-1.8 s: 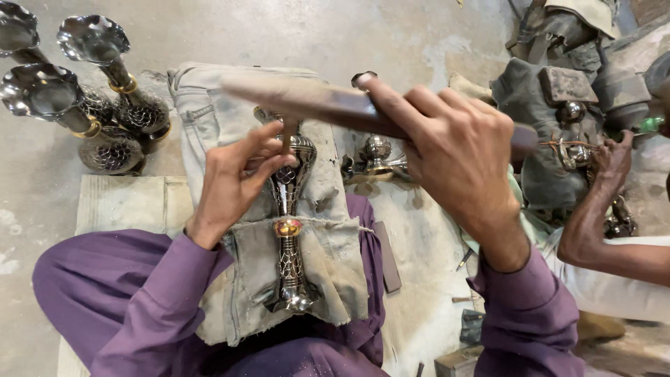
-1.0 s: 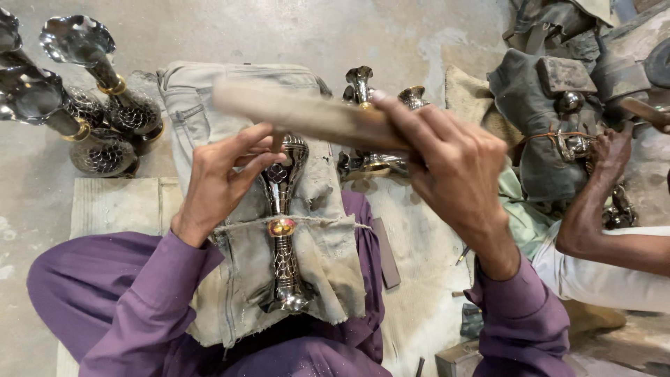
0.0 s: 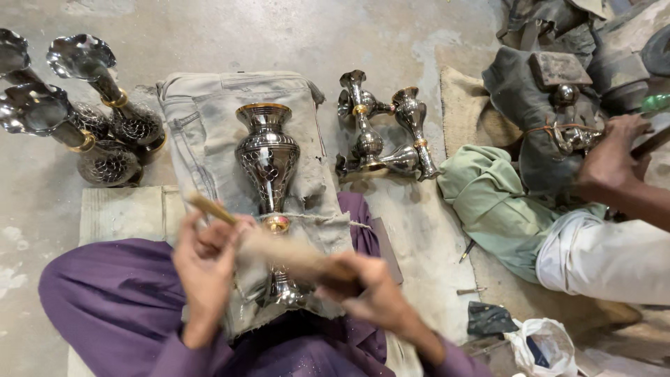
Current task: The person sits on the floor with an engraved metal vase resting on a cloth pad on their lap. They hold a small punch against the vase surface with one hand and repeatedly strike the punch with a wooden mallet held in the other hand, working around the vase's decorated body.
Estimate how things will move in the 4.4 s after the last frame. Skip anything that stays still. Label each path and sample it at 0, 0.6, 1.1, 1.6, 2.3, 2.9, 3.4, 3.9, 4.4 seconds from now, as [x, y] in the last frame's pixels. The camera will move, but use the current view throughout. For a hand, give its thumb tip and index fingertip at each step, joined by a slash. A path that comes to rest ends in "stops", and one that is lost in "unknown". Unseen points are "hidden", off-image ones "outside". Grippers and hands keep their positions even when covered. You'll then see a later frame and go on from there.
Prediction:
flat wooden mallet: [298, 260] [271, 279] [380, 207] [382, 192] [365, 143] [383, 140] [377, 119] [322, 106] [342, 103]
small engraving punch: [215, 209] [241, 228] [213, 129] [305, 128] [311, 135] [308, 132] [291, 130] [263, 133] [268, 136]
left hand: [230, 225]/[217, 203] [271, 248]/[245, 225] [236, 158]/[214, 121] [287, 147]/[307, 118] [292, 152]/[316, 121] [290, 151]/[310, 118] [280, 147]/[291, 114] [268, 151]/[258, 118] [270, 151]/[266, 120]
right hand: [324, 295]/[323, 268] [307, 292]/[308, 266] [339, 249]/[349, 237] [334, 232]/[343, 220] [386, 197]/[399, 154] [386, 191]/[399, 140] [396, 163]/[403, 110] [380, 146]/[368, 97] [384, 135]/[376, 95]

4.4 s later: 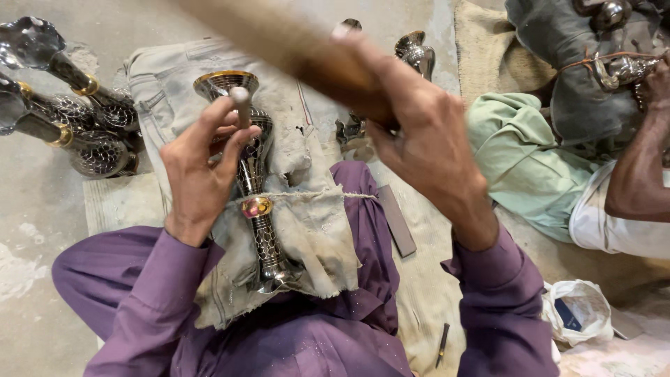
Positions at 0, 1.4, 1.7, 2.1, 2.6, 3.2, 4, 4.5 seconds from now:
flat wooden mallet: [314, 61] [361, 123] [336, 147] [383, 99] [388, 81] [342, 62] [293, 91] [341, 91]
small engraving punch: [243, 109] [285, 100] [291, 108] [289, 108] [280, 105] [244, 105] [243, 118] [279, 119]
left hand: [249, 126]/[236, 92] [274, 130]/[289, 88] [274, 129]/[291, 88] [273, 130]/[289, 90] [270, 127]/[275, 86] [250, 127]/[233, 98] [251, 132]/[231, 102] [272, 140]/[276, 106]
right hand: [371, 93]/[349, 44] [365, 174]/[376, 142] [361, 186]/[358, 140] [403, 149]/[415, 100] [404, 129]/[414, 74] [387, 106]/[369, 52] [373, 86]/[334, 56] [387, 126]/[383, 88]

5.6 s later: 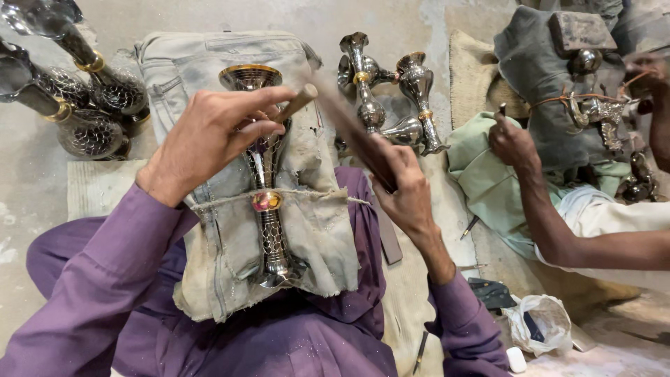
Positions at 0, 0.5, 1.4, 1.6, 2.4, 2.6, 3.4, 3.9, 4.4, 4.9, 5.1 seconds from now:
flat wooden mallet: [356, 138] [371, 110] [350, 73] [350, 85] [222, 101] [276, 104] [279, 86] [331, 105] [369, 104] [416, 122] [405, 142]
small engraving punch: [295, 106] [298, 114] [270, 106] [268, 107] [232, 133] [232, 137] [257, 122] [267, 125] [295, 124] [305, 130] [312, 137]
left hand: [278, 130]/[293, 87] [284, 134]/[298, 95] [264, 124]/[264, 88] [262, 126]/[258, 91] [254, 134]/[220, 124] [252, 139]/[217, 125] [266, 137]/[250, 107] [266, 136]/[259, 109] [284, 145]/[294, 109] [282, 143]/[304, 121] [281, 143]/[314, 122]
right hand: [374, 179]/[378, 138] [415, 152]/[419, 113] [415, 116]/[414, 66] [411, 99]/[391, 54] [309, 81]/[248, 46] [294, 93]/[251, 63] [361, 83]/[336, 55] [403, 115]/[384, 88] [398, 153]/[405, 120] [394, 156]/[408, 132] [393, 176]/[406, 148]

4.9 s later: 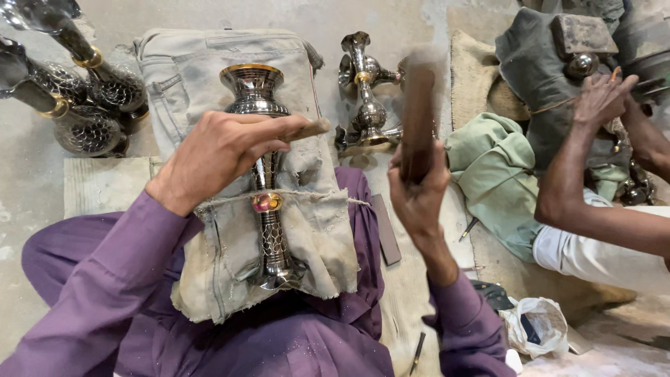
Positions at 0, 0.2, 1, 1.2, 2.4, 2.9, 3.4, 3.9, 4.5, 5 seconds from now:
flat wooden mallet: [418, 124] [406, 144] [361, 128] [345, 125] [297, 94] [396, 178] [397, 162] [385, 184] [333, 139] [302, 106]
small engraving punch: [306, 131] [312, 138] [255, 113] [257, 115] [216, 122] [306, 136] [313, 148] [319, 156] [248, 127] [248, 129]
left hand: [282, 143]/[305, 121] [282, 143]/[315, 123] [260, 134]/[253, 96] [261, 134]/[255, 97] [244, 126]/[221, 102] [286, 150]/[308, 123] [293, 155]/[316, 136] [283, 150]/[321, 139] [258, 140]/[243, 108] [258, 142]/[245, 115]
right hand: [395, 158]/[409, 134] [393, 177]/[407, 150] [383, 171]/[389, 133] [391, 162]/[379, 119] [380, 103]/[350, 57] [329, 213]/[339, 206] [356, 202]/[369, 193] [356, 203]/[367, 197] [372, 185]/[370, 141] [386, 122]/[365, 80]

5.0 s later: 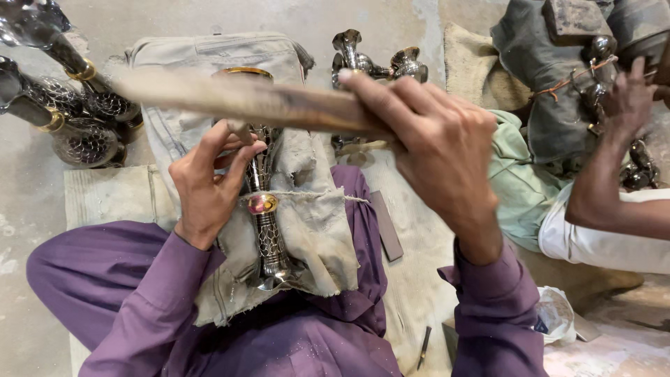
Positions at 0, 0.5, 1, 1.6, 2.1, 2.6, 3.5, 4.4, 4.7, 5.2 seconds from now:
flat wooden mallet: [293, 107] [313, 93] [352, 113] [370, 140] [330, 111] [270, 46] [263, 175] [319, 230] [410, 204] [392, 149]
small engraving punch: [242, 132] [269, 122] [300, 132] [271, 126] [235, 124] [228, 124] [174, 176] [208, 171] [237, 117] [295, 145]
left hand: [253, 145]/[239, 119] [263, 141]/[261, 107] [285, 152]/[300, 123] [266, 145]/[277, 113] [249, 142]/[227, 108] [247, 141]/[221, 111] [215, 189]/[169, 169] [237, 195]/[216, 170] [247, 144]/[235, 102] [272, 161]/[296, 135]
right hand: [378, 118]/[354, 78] [383, 123]/[373, 87] [387, 160]/[391, 133] [377, 188]/[383, 160] [386, 142]/[374, 102] [364, 70]/[312, 36] [306, 227]/[323, 196] [320, 261]/[328, 241] [327, 224]/[341, 217] [345, 204]/[360, 194]

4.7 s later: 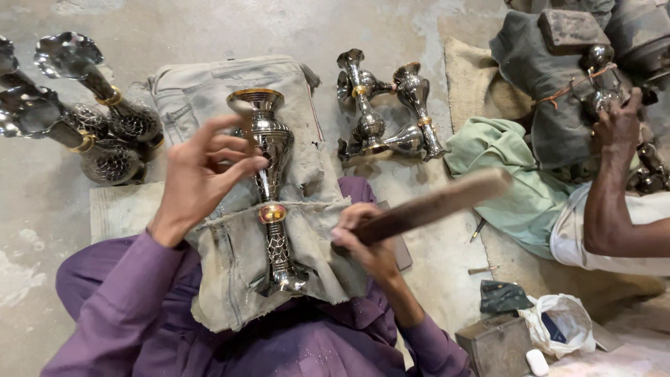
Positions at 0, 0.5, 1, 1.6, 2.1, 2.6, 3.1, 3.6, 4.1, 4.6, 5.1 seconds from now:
flat wooden mallet: [417, 213] [397, 160] [369, 173] [388, 177] [353, 136] [307, 85] [290, 77] [362, 91] [418, 122] [343, 111] [213, 63]
small engraving punch: [249, 134] [303, 158] [307, 166] [302, 161] [261, 143] [247, 145] [254, 140] [288, 140] [305, 154] [221, 149] [219, 154]
left hand: [258, 159]/[247, 120] [282, 173]/[304, 149] [278, 168]/[311, 153] [279, 173]/[302, 149] [264, 160]/[255, 130] [266, 159]/[238, 133] [264, 156]/[249, 130] [277, 162]/[283, 128] [284, 172]/[299, 143] [249, 164]/[217, 142] [248, 165]/[217, 147]
right hand: [335, 234]/[350, 226] [353, 214]/[367, 204] [367, 211]/[386, 204] [371, 214]/[383, 203] [376, 194]/[394, 150] [374, 141]/[366, 79] [369, 121]/[355, 76] [388, 156]/[393, 111] [385, 186]/[402, 153] [383, 157]/[380, 105] [335, 91]/[278, 35]

